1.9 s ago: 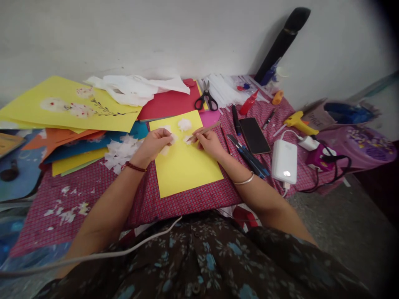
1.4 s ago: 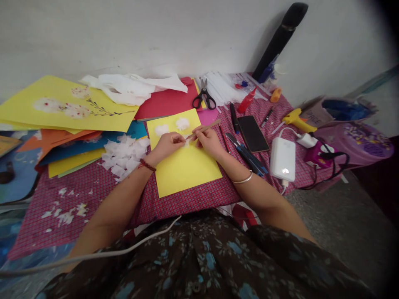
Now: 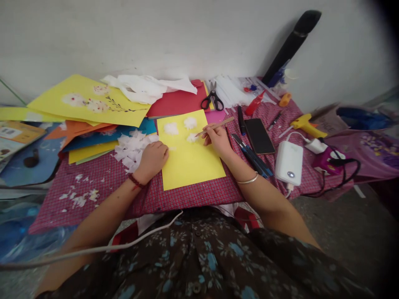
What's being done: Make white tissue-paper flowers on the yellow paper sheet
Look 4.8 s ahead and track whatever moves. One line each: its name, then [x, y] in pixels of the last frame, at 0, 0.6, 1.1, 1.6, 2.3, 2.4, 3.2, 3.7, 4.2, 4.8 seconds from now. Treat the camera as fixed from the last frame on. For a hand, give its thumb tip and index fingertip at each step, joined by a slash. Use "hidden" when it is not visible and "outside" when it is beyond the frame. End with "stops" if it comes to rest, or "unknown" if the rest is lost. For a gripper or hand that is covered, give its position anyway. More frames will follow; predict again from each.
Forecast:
light brown wooden pen: [214, 127] [209, 132] [185, 142] [172, 134] [187, 147] [188, 156] [204, 136] [197, 143] [218, 130] [212, 132]
small white tissue piece: [171, 149] [189, 150] [190, 155] [183, 144] [189, 156] [189, 162] [188, 146] [185, 146] [176, 127] [184, 140]
left hand: [167, 152]/[167, 156] [187, 151]/[186, 151] [188, 156]/[187, 156] [180, 147]/[179, 148] [183, 154]/[183, 155] [186, 162]/[185, 162] [183, 147]/[182, 149] [184, 149]/[180, 149] [176, 128]/[171, 126] [184, 141]/[180, 139]
right hand: [205, 126]/[204, 130] [201, 130]/[195, 130] [221, 129]/[217, 114] [245, 137]/[263, 122] [223, 141]/[219, 128] [202, 154]/[191, 145] [196, 137]/[194, 136] [190, 145]/[193, 146] [221, 116]/[208, 131] [203, 129]/[203, 135]

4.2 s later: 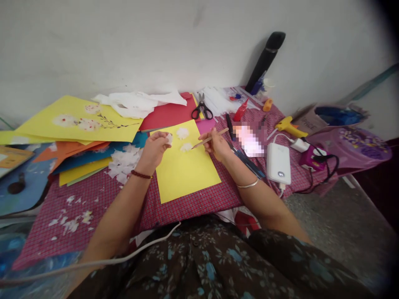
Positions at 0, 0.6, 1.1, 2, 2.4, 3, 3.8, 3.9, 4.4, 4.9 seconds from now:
light brown wooden pen: [209, 139] [204, 141] [204, 140] [204, 142] [202, 146] [209, 139] [207, 141] [208, 142] [200, 150] [207, 146]
small white tissue piece: [169, 139] [179, 150] [185, 148] [188, 147] [186, 147] [186, 147] hidden hidden hidden hidden
small white tissue piece: hidden hidden hidden hidden hidden hidden [167, 142] [176, 144] [182, 153] [178, 149]
left hand: [170, 140]/[164, 139] [178, 152]/[175, 150] [183, 155]/[181, 154] [186, 151]/[184, 151] [176, 142]/[174, 142] [150, 156]/[151, 152] [167, 144]/[166, 141] [175, 146]/[171, 142] [182, 151]/[178, 151] [180, 152]/[177, 152]
right hand: [211, 126]/[200, 140] [196, 139]/[196, 144] [195, 139]/[196, 143] [196, 140]/[197, 145] [196, 144]/[195, 148] [202, 135]/[201, 142] [198, 139]/[201, 145] [198, 139]/[200, 144] [186, 151]/[188, 155] [191, 146]/[194, 150]

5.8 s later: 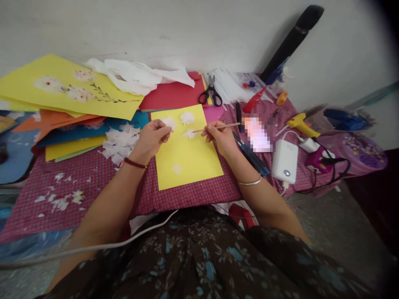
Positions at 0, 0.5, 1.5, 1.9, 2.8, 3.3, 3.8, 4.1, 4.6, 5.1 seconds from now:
light brown wooden pen: [216, 128] [206, 133] [206, 131] [212, 130] [199, 143] [214, 130] [211, 129] [208, 128] [211, 127] [211, 128]
small white tissue piece: [171, 127] [180, 138] [183, 138] [190, 135] [189, 134] [191, 135] hidden hidden hidden hidden
small white tissue piece: [177, 169] [177, 169] [177, 169] [177, 169] [177, 169] [177, 169] [178, 161] [180, 145] [194, 136] [193, 135]
left hand: [172, 130]/[165, 129] [176, 139]/[174, 137] [181, 141]/[181, 140] [187, 138]/[186, 137] [184, 133]/[184, 131] [173, 169]/[171, 168] [181, 164]/[176, 164] [183, 147]/[179, 145] [190, 141]/[189, 136] [189, 138]/[189, 137]
right hand: [205, 126]/[205, 131] [197, 131]/[198, 136] [198, 126]/[197, 132] [205, 123]/[201, 132] [191, 141]/[191, 144] [207, 121]/[205, 131] [202, 126]/[201, 130] [199, 129]/[197, 130] [203, 125]/[201, 127] [202, 126]/[201, 130]

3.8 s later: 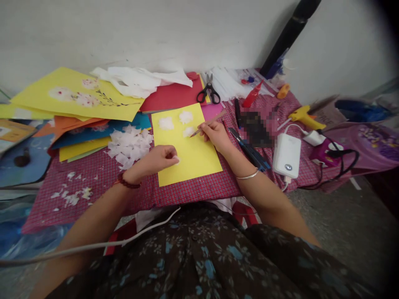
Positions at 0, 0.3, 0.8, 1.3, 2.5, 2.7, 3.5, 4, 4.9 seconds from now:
small white tissue piece: [176, 158] [177, 142] [191, 134] [191, 133] [188, 132] hidden hidden hidden hidden
small white tissue piece: hidden hidden hidden hidden hidden [137, 128] [171, 140] [171, 142] [188, 134]
small white tissue piece: hidden hidden hidden hidden hidden hidden [171, 144] [171, 146] [176, 169]
left hand: [179, 160]/[174, 161] [180, 144]/[176, 142] [189, 139]/[187, 134] [187, 136]/[187, 134] [141, 133]/[136, 133] [136, 128]/[134, 129] [172, 140]/[174, 137] [174, 141]/[172, 143] [183, 136]/[184, 135]

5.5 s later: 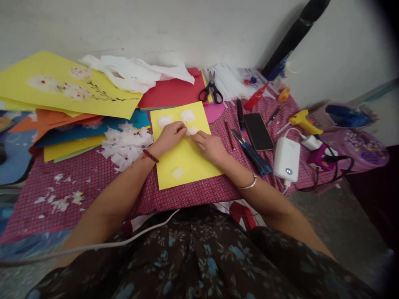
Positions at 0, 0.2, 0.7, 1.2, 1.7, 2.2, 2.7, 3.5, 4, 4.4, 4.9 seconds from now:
light brown wooden pen: [199, 140] [199, 140] [215, 126] [208, 128] [211, 126] [207, 130] [200, 140] [214, 126] [210, 128] [208, 129] [213, 125]
small white tissue piece: [178, 173] [178, 173] [178, 173] [184, 135] [189, 139] [189, 137] [190, 132] [191, 133] hidden hidden hidden
small white tissue piece: hidden hidden hidden hidden hidden hidden hidden hidden [170, 137] [176, 140] [176, 151]
left hand: [185, 131]/[185, 133] [176, 136]/[177, 135] [175, 171]/[178, 173] [179, 137]/[178, 137] [183, 139]/[184, 140] [182, 137]/[183, 138] [180, 135]/[181, 137] [143, 129]/[140, 133] [174, 130]/[174, 135] [179, 143]/[177, 141] [175, 130]/[181, 144]
right hand: [195, 141]/[191, 142] [195, 143]/[191, 143] [205, 123]/[204, 128] [198, 128]/[199, 133] [202, 122]/[201, 127] [198, 131]/[196, 135] [194, 143]/[192, 144] [203, 126]/[202, 131] [200, 129]/[200, 134] [202, 129]/[207, 141] [208, 121]/[204, 134]

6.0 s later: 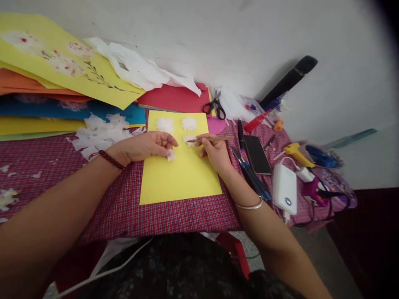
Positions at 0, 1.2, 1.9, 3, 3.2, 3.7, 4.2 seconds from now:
light brown wooden pen: [210, 140] [209, 143] [218, 139] [216, 137] [218, 137] [218, 137] [204, 145]
small white tissue piece: [171, 155] [186, 143] [186, 141] [189, 140] hidden hidden hidden
small white tissue piece: hidden hidden hidden [169, 130] [183, 148] [191, 145] [191, 141]
left hand: [172, 155]/[177, 148] [183, 140]/[185, 141] [180, 137]/[184, 139] [167, 131]/[167, 129] [185, 144]/[183, 141] [190, 143]/[189, 144] [188, 136]/[187, 138]
right hand: [201, 137]/[198, 139] [198, 141]/[194, 144] [207, 138]/[201, 142] [209, 130]/[204, 139] [212, 130]/[208, 138] [210, 131]/[205, 139] [199, 143]/[194, 146]

